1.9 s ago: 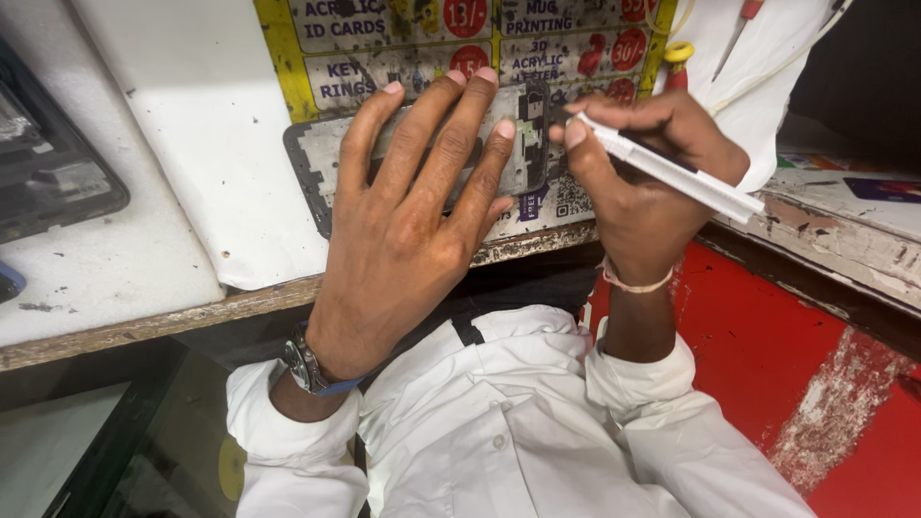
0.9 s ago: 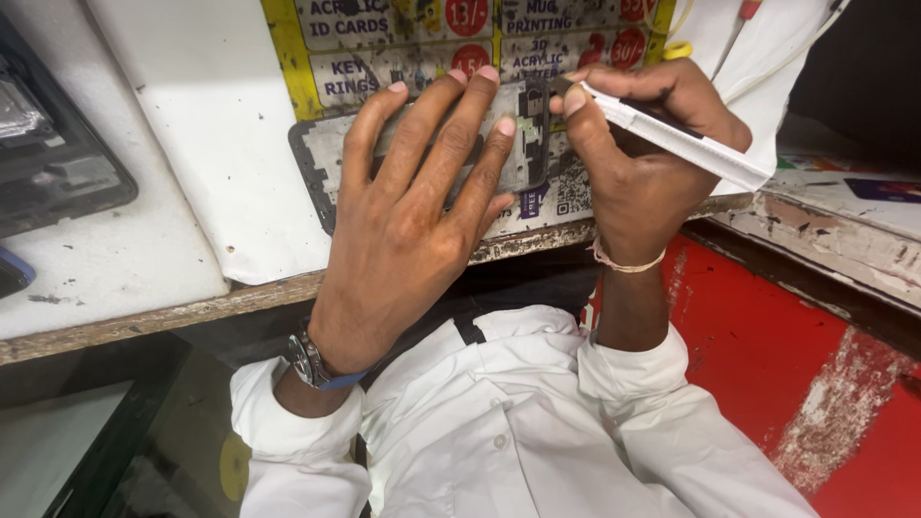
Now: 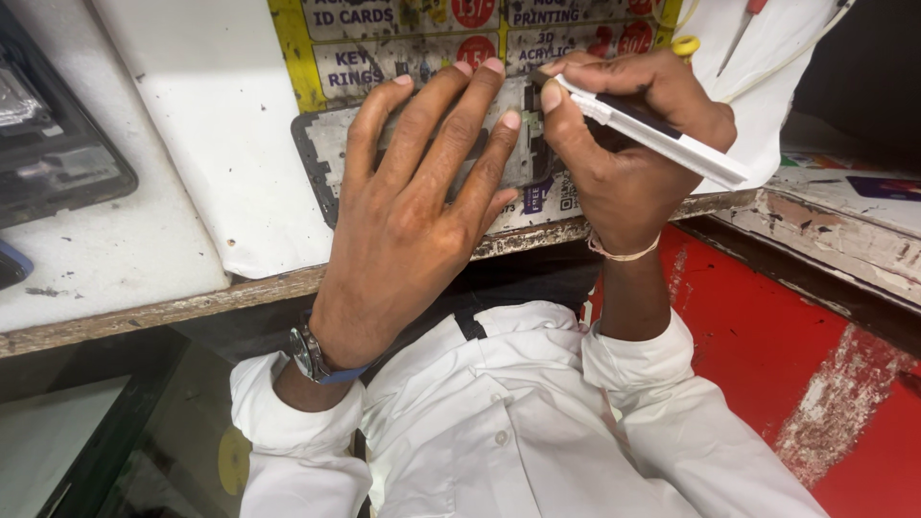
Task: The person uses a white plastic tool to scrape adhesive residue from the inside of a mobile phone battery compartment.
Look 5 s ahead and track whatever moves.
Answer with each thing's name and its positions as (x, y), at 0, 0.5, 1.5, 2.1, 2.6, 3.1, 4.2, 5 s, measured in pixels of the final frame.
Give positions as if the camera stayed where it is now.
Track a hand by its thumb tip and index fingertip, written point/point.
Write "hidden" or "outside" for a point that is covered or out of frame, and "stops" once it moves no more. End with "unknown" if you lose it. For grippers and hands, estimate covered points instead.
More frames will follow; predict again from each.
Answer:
white plastic scraper knife: (645, 129) (651, 132) (670, 121) (662, 122) (663, 144) (658, 170) (645, 207) (686, 185)
left hand: (507, 200)/(504, 126) (512, 194)/(497, 125) (508, 200)/(499, 129) (505, 205)/(499, 127) (496, 204)/(492, 130) (499, 202)/(492, 130) (498, 202)/(491, 129) (496, 214)/(487, 136)
right hand: (551, 78)/(580, 77) (566, 75)/(593, 75) (577, 69)/(601, 72) (571, 69)/(591, 73) (576, 98)/(597, 102) (570, 119)/(588, 122) (562, 163)/(577, 162) (595, 159)/(612, 162)

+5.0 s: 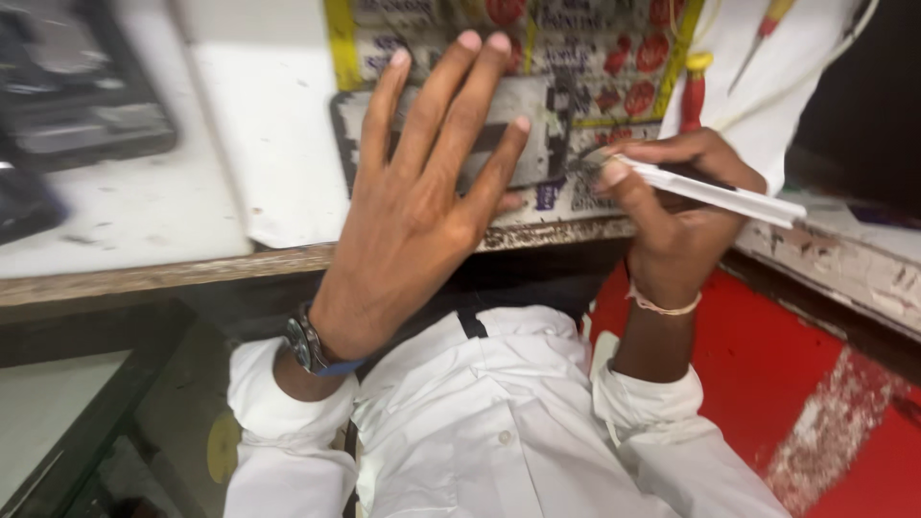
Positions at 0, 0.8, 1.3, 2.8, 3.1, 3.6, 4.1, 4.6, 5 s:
white plastic scraper knife: (701, 187) (545, 146) (550, 168) (558, 241) (567, 244) (567, 242) (563, 238) (560, 240) (567, 237)
grey phone chassis frame: (452, 137) (384, 191) (376, 167) (462, 82) (464, 85) (464, 82) (466, 81) (462, 87) (462, 91)
left hand: (521, 198)/(523, 121) (364, 241)/(304, 163) (325, 177)/(296, 142) (438, 184)/(445, 156) (441, 186)/(448, 157) (438, 182)/(443, 161) (432, 181)/(443, 159) (438, 180)/(442, 158) (441, 180)/(443, 158)
right hand: (618, 156)/(634, 161) (494, 137)/(492, 110) (497, 141)/(500, 118) (488, 226)/(488, 204) (487, 225)/(493, 210) (486, 220)/(495, 204) stops

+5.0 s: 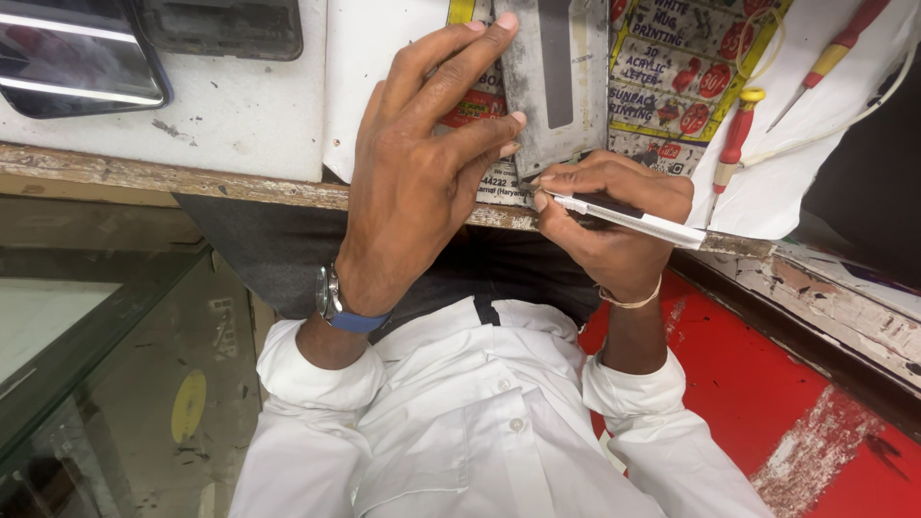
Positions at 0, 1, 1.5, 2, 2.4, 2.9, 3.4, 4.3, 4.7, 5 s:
white plastic scraper knife: (619, 216) (618, 204) (620, 196) (623, 198) (627, 200) (620, 192) stops
left hand: (511, 146)/(521, 123) (508, 143)/(519, 120) (512, 142)/(522, 115) (511, 139)/(521, 115) (507, 146)/(519, 120) (496, 139)/(520, 117) (495, 140)/(518, 119) (493, 139)/(517, 114) (491, 137)/(515, 116) (484, 141)/(514, 117)
right hand: (539, 188)/(549, 177) (541, 177)/(550, 165) (540, 168)/(554, 154) (545, 169)/(555, 160) (548, 173)/(558, 161) (537, 162)/(553, 156) stops

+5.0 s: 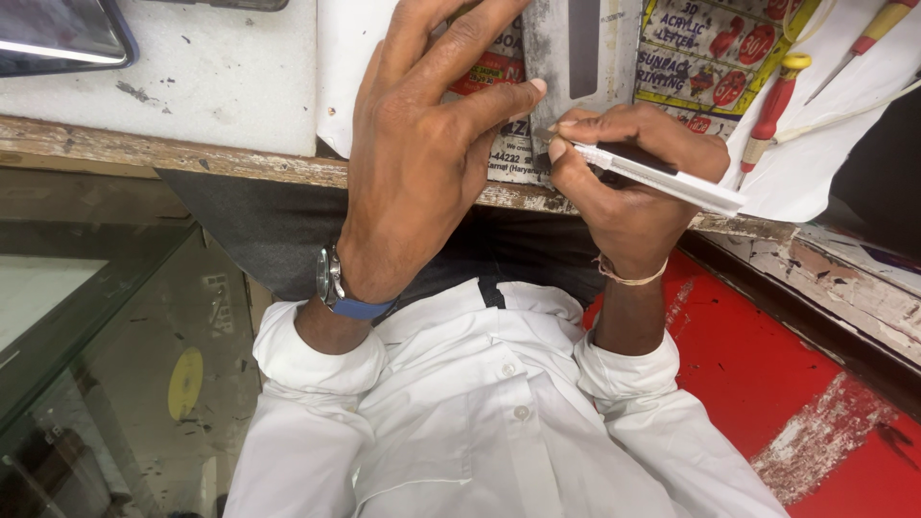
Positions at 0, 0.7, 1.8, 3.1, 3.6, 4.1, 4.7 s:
white plastic scraper knife: (648, 173) (647, 173) (647, 174) (586, 120) (587, 123) (589, 122) (593, 131)
grey phone chassis frame: (583, 40) (581, 44) (578, 48) (475, 35) (478, 36) (479, 35) (487, 40)
left hand: (498, 114)/(533, 88) (506, 114)/(535, 83) (507, 113)/(532, 85) (450, 140)/(440, 113) (448, 139)/(445, 108) (452, 142)/(444, 108) (461, 157)/(452, 110)
right hand: (558, 135)/(574, 129) (555, 136)/(574, 130) (554, 136)/(570, 133) (507, 107)/(513, 103) (509, 106)/(516, 94) (509, 105)/(519, 90) (516, 112)/(522, 100)

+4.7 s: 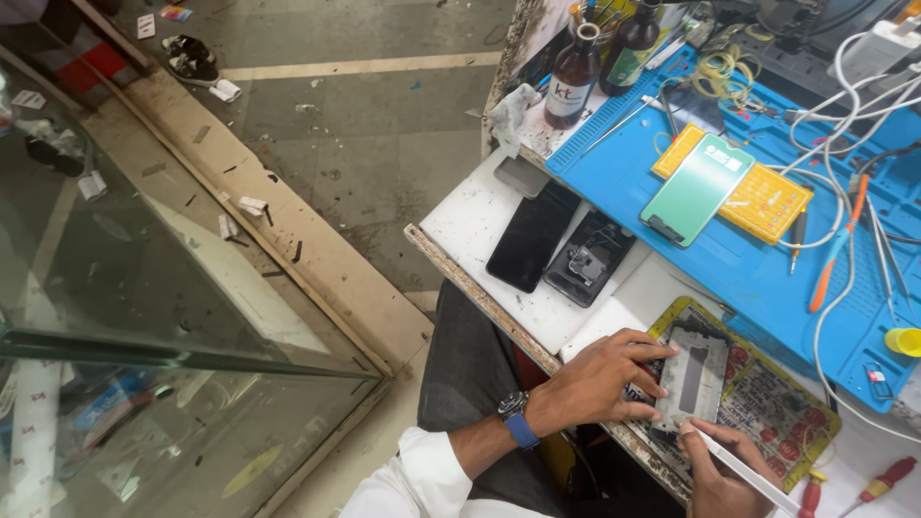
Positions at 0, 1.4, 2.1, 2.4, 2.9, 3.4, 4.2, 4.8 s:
white plastic scraper knife: (743, 469) (730, 465) (770, 502) (778, 488) (762, 473) stops
grey phone chassis frame: (692, 380) (696, 378) (729, 405) (740, 389) stops
left hand: (651, 425)/(656, 399) (655, 406)/(661, 393) (680, 453)/(697, 402) (688, 452)/(718, 375) (685, 453)/(716, 383) stops
right hand: (691, 427)/(696, 424) (684, 423)/(689, 420) (720, 455)/(731, 454) (723, 435)/(734, 431) (711, 426)/(725, 422) stops

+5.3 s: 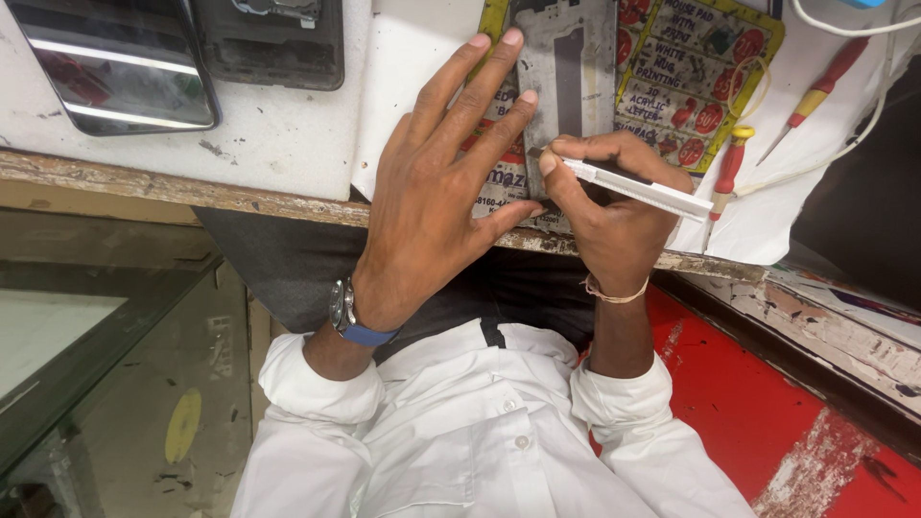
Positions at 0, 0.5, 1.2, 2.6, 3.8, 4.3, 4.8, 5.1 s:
white plastic scraper knife: (629, 186) (631, 188) (627, 184) (626, 186) (626, 198) (624, 198) (578, 190) (591, 189)
grey phone chassis frame: (567, 86) (568, 85) (568, 87) (566, 87) (561, 96) (557, 96) (510, 109) (510, 118)
left hand: (535, 219)/(534, 108) (537, 217)/(535, 108) (534, 217)/(534, 111) (536, 216)/(533, 106) (534, 217)/(530, 109) (527, 219)/(529, 97) (493, 223)/(476, 119) (494, 222)/(478, 122)
right hand: (550, 155)/(563, 145) (550, 156)/(565, 146) (550, 157)/(563, 147) (549, 155)/(564, 148) (546, 170)/(558, 161) (543, 169)/(556, 160) (505, 175)/(513, 162) (515, 172)/(524, 157)

